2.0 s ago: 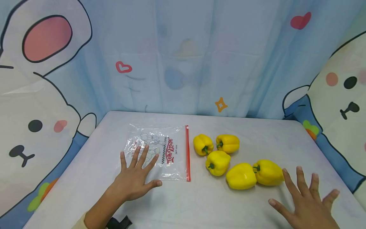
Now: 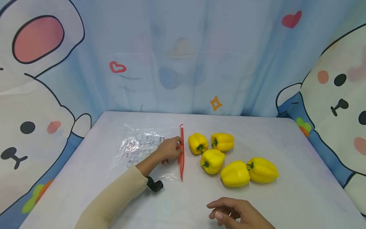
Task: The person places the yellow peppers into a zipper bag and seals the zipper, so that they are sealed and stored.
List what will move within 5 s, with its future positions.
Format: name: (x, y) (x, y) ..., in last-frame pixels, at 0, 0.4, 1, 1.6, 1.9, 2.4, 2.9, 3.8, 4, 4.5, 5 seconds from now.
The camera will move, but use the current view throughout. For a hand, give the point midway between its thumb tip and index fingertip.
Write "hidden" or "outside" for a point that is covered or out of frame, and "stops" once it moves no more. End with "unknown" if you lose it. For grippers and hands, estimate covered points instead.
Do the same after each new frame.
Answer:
clear zipper bag with red seal: (150, 153) (149, 157) (147, 159) (149, 159) (149, 160) (149, 159) (149, 156) (155, 159) stops
left hand: (193, 147) (192, 152) (191, 155) (190, 154) (188, 152) (187, 148) (192, 147) (170, 147) (166, 149) (168, 150) (172, 149)
right hand: (220, 205) (203, 187) (192, 160) stops

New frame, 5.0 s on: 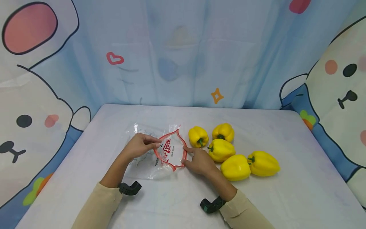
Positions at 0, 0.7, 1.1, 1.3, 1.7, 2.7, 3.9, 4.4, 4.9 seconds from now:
right hand: (193, 153) (193, 154) (193, 151) (194, 152) (212, 162) (244, 170) (245, 170) stops

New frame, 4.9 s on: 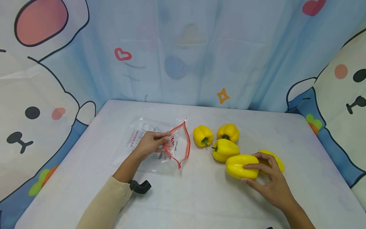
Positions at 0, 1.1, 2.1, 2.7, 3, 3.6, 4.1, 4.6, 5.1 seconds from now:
yellow bell pepper: (242, 167) (207, 155) (184, 141) (184, 142) (183, 142) (183, 140) stops
right hand: (251, 172) (221, 156) (195, 141) (194, 140) (193, 140) (191, 138) stops

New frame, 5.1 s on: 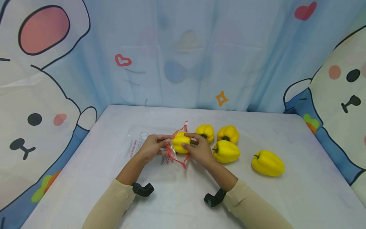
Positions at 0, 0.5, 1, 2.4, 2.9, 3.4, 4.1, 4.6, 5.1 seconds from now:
yellow bell pepper: (181, 142) (180, 142) (179, 141) (176, 139) stops
right hand: (194, 138) (192, 139) (192, 138) (192, 138) (190, 138) (196, 136) (231, 141) (236, 145) (237, 147)

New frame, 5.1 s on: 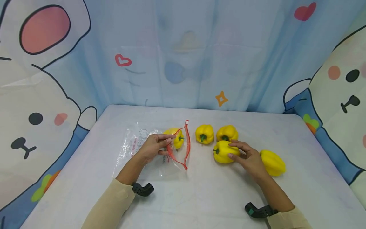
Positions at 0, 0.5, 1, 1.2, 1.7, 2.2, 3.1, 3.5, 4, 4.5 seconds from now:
yellow bell pepper: (226, 152) (226, 152) (226, 152) (226, 152) (225, 152) (223, 149) (204, 144) (198, 145) (196, 144) (191, 142)
right hand: (237, 147) (236, 149) (237, 149) (237, 149) (237, 148) (234, 146) (213, 141) (207, 141) (203, 139) (202, 138)

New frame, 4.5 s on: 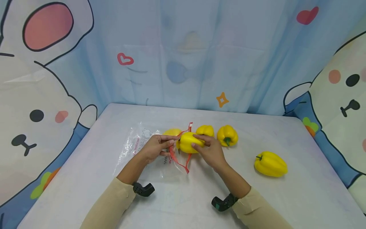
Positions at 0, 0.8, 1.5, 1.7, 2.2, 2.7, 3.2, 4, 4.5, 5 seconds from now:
yellow bell pepper: (192, 142) (189, 145) (187, 144) (186, 145) (185, 145) (183, 143) (182, 142) (180, 142) (178, 141) (177, 140)
right hand: (203, 139) (200, 142) (199, 141) (200, 143) (200, 144) (197, 142) (197, 142) (197, 140) (194, 140) (194, 141)

